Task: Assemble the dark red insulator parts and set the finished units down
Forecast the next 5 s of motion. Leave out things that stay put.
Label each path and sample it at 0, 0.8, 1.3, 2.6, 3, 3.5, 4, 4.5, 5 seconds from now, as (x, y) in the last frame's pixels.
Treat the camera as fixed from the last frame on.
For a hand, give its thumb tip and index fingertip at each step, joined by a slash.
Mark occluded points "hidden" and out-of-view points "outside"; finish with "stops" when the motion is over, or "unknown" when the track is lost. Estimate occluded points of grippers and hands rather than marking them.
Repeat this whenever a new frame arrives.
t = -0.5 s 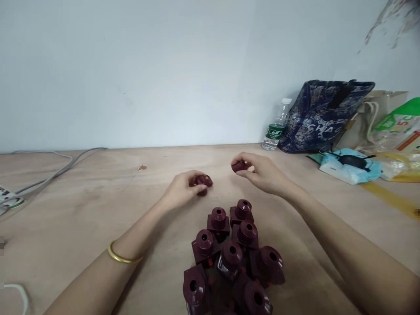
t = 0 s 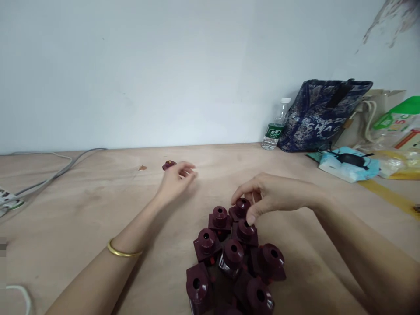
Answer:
dark red insulator base: (238, 215) (187, 175) (180, 167) stops
dark red insulator base: (220, 225) (220, 225) (216, 207) hidden (188, 174) stops
dark red insulator base: (243, 238) (243, 238) (243, 238) (243, 238) (220, 194) (170, 176) (159, 179) stops
dark red insulator base: (207, 250) (207, 250) (207, 250) (207, 250) (207, 250) (207, 250) (204, 200) (206, 216) (188, 189)
dark red insulator cap: (242, 207) (237, 190) hidden hidden hidden hidden hidden hidden hidden
dark red insulator cap: (220, 214) (220, 214) (226, 193) (227, 185) stops
dark red insulator cap: (246, 229) (246, 229) (246, 229) (246, 229) (231, 187) (232, 195) hidden hidden hidden
dark red insulator cap: (207, 238) (207, 238) (207, 238) (207, 238) (207, 238) (207, 238) (217, 194) (219, 201) (227, 202)
left hand: (197, 174)/(195, 168) (191, 177)/(184, 170) (226, 203)/(224, 201) (208, 182)/(203, 178) (230, 204)/(228, 192) (176, 182)/(166, 169) (219, 205)/(218, 200) (220, 211)/(218, 203) (195, 189)/(188, 184)
right hand: (247, 219)/(236, 207) (238, 190)/(237, 187) (222, 197)/(220, 197) (245, 232)/(239, 214) (226, 187)/(226, 188) (227, 200)/(226, 191) (216, 196)/(212, 197) (224, 203)/(210, 197) (230, 205)/(225, 199)

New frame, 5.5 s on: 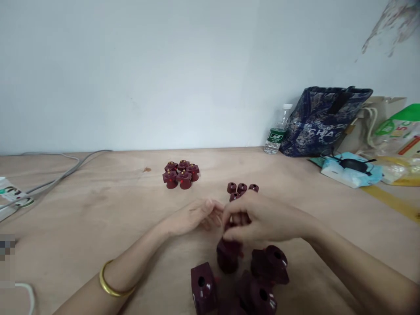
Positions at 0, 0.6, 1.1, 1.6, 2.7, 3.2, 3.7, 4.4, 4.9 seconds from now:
dark red insulator base: (228, 255) (198, 193) (194, 181) (207, 173) stops
dark red insulator base: (268, 268) (268, 268) (268, 268) (212, 203) (187, 183) (194, 175) stops
dark red insulator base: (255, 296) (255, 296) (255, 296) (255, 296) (255, 296) (213, 203) (195, 200) (180, 181) (180, 181)
dark red insulator base: (230, 312) (230, 312) (230, 312) (230, 312) (230, 312) (230, 312) (230, 312) (232, 249) (212, 213)
dark red insulator cap: (231, 236) (231, 208) (233, 201) stops
dark red insulator cap: (276, 257) (276, 257) (276, 257) (229, 204) (223, 192) stops
dark red insulator cap: (262, 295) (262, 295) (262, 295) (262, 295) (262, 295) (229, 200) (228, 202) hidden hidden
dark red insulator cap: hidden hidden hidden hidden hidden hidden hidden (238, 230) (225, 202)
left hand: (223, 207)/(227, 216) (208, 195)/(205, 182) (195, 183)/(189, 169) (228, 213)/(224, 192) (194, 188)/(183, 175) (217, 207)/(219, 195) (200, 204)/(200, 197) (222, 207)/(231, 214) (226, 217)/(227, 207)
right hand: (229, 235)/(227, 231) (233, 210)/(229, 205) (281, 274)/(253, 235) (226, 193)/(226, 196) (248, 240)/(238, 220) (229, 199)/(226, 202) (236, 207)/(226, 204) (236, 223)/(234, 222) (234, 202)/(221, 205)

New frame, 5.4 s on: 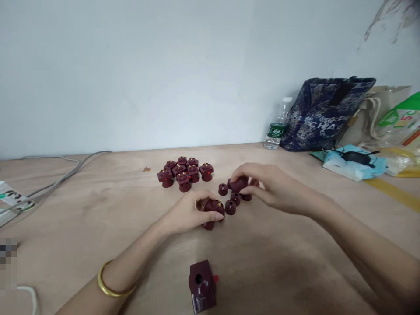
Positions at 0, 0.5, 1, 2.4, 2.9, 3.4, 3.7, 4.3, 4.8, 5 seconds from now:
dark red insulator base: (211, 212) (202, 181) stops
dark red insulator base: (203, 288) (203, 288) (211, 207) (205, 213) (221, 225) (224, 226) (221, 224) (230, 233) (224, 229) (225, 227)
dark red insulator cap: (239, 184) (246, 196) hidden hidden (257, 200) stops
dark red insulator cap: (199, 280) (199, 280) (225, 201) (249, 205) (239, 221) (240, 220) (248, 217) (245, 230) (242, 225) (243, 223)
left hand: (225, 214)/(224, 205) (204, 185)/(194, 167) (225, 216)/(223, 199) (221, 220)/(208, 200) (230, 232)/(229, 210) (233, 235)/(230, 210) (234, 235)/(229, 208) (235, 239)/(234, 217) (237, 242)/(232, 214) (236, 239)/(231, 212)
right hand: (244, 191)/(233, 191) (245, 213)/(246, 205) (219, 202)/(222, 202) (253, 211)/(248, 195) (248, 228)/(238, 213) (247, 229)/(238, 213) (255, 223)/(243, 212) (245, 229)/(253, 239) (251, 231)/(239, 218) (254, 229)/(242, 215)

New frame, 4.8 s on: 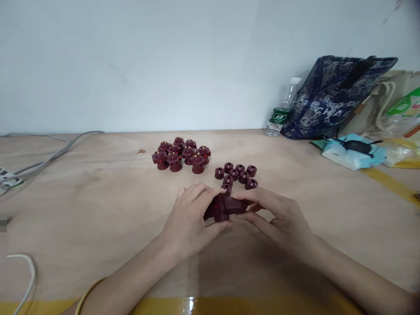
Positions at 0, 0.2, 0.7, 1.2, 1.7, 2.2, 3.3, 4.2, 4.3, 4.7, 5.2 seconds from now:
dark red insulator base: (174, 162) (174, 162) (174, 162) (174, 162) (174, 162) (174, 162) (174, 162) (174, 162) (174, 162) (174, 162) (185, 176)
dark red insulator base: (198, 164) (198, 164) (198, 164) (198, 164) (198, 164) (211, 182) (215, 197) (222, 204) (224, 208) (225, 243) (225, 243)
dark red insulator base: (217, 209) (218, 208) (221, 213) (224, 218) (250, 260) stops
dark red insulator cap: (228, 180) (228, 180) (228, 180) (228, 180) (228, 180) (228, 180) (228, 180) (228, 180) (228, 180) (253, 183) (246, 183)
dark red insulator cap: (226, 189) (226, 189) (226, 189) (226, 189) (226, 189) (233, 198) (239, 192) (239, 200) (239, 205) (227, 230) (227, 230)
dark red insulator cap: (235, 206) (236, 205) (238, 209) (242, 215) (256, 251) stops
left hand: (229, 221)/(226, 195) (228, 219)/(225, 194) (231, 222)/(228, 198) (238, 233)/(234, 205) (216, 195)/(214, 173) (208, 193)/(215, 176) (231, 212)/(221, 187) (235, 218)/(229, 195) (238, 223)/(232, 198) (197, 205)/(210, 189) (196, 178)/(188, 168)
right hand: (244, 212)/(233, 199) (247, 210)/(236, 196) (238, 215)/(239, 207) (241, 219)/(235, 189) (244, 199)/(220, 184) (235, 203)/(227, 194) (242, 199)/(236, 184) (236, 207)/(231, 196) (239, 201)/(236, 196) (252, 186)/(248, 178) (248, 189)/(244, 174)

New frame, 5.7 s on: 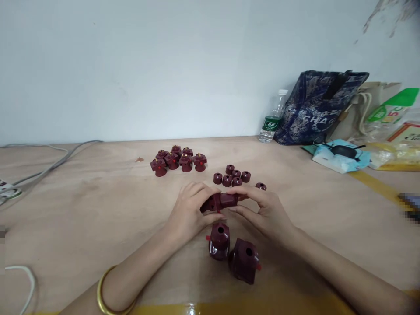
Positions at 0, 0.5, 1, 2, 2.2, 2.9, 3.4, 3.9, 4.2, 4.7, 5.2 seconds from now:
dark red insulator base: (200, 162) (200, 162) (200, 162) (195, 185) (207, 189) (217, 199) (228, 221) (232, 230) stops
dark red insulator base: (186, 163) (186, 163) (186, 163) (186, 163) (186, 163) (186, 163) (186, 163) (189, 162) (196, 179) (212, 194) (214, 190)
dark red insulator base: (211, 203) (214, 205) (233, 223) (251, 257) stops
dark red insulator cap: (236, 182) (236, 182) (236, 182) (236, 182) (236, 182) (236, 182) (236, 182) (242, 187) (239, 176) (228, 190) (232, 184)
dark red insulator cap: (228, 200) (231, 202) (234, 210) (255, 247) stops
dark red insulator cap: (261, 186) (261, 186) (258, 189) (245, 184) (227, 182) (228, 194) (231, 211) (235, 220) stops
left hand: (225, 216)/(221, 195) (226, 217)/(224, 197) (238, 218)/(239, 211) (205, 186)/(201, 176) (215, 196)/(212, 177) (223, 207)/(224, 188) (233, 216)/(239, 210) (194, 164)/(190, 157) (203, 182)/(198, 174) (221, 199)/(222, 184) (219, 197)/(220, 181)
right hand: (234, 204)/(226, 192) (230, 207)/(226, 192) (260, 177)/(258, 174) (246, 190)/(242, 180) (233, 190)/(227, 179) (227, 196)/(228, 191) (243, 179)/(241, 170) (238, 190)/(239, 185) (241, 183)/(237, 172) (233, 195)/(227, 184) (236, 192)/(230, 180)

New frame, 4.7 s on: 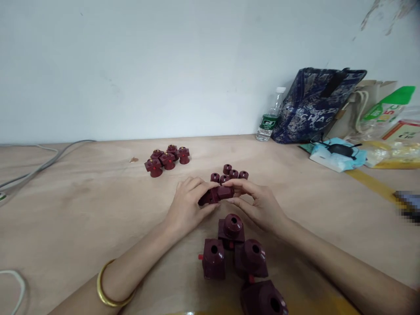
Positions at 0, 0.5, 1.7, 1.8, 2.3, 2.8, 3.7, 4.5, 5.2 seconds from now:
dark red insulator base: (154, 166) (154, 166) (154, 166) (154, 166) (182, 172) (207, 190) (198, 199) (189, 240) (189, 240)
dark red insulator base: (168, 160) (168, 160) (168, 160) (168, 160) (168, 160) (168, 160) (168, 160) (177, 168) (204, 189)
dark red insulator base: (209, 196) (211, 192) (253, 225) stops
dark red insulator cap: (225, 192) (230, 187) (257, 215) stops
dark red insulator cap: (224, 179) (224, 179) (224, 179) (224, 180) (228, 172) (220, 183) (202, 193) (187, 231) (187, 231)
left hand: (218, 201)/(219, 186) (216, 198)/(218, 182) (233, 189)/(247, 207) (216, 181)/(217, 184) (190, 177)/(184, 167) (216, 198)/(215, 180) (207, 207)/(203, 192) (184, 169)/(177, 162) (211, 194)/(210, 179)
right hand: (231, 197)/(224, 186) (234, 193)/(228, 181) (238, 175)/(234, 173) (228, 182)/(228, 174) (230, 179)/(226, 169) (221, 187)/(219, 182) (227, 177)/(222, 166) (219, 188)/(216, 179) (213, 187)/(217, 184)

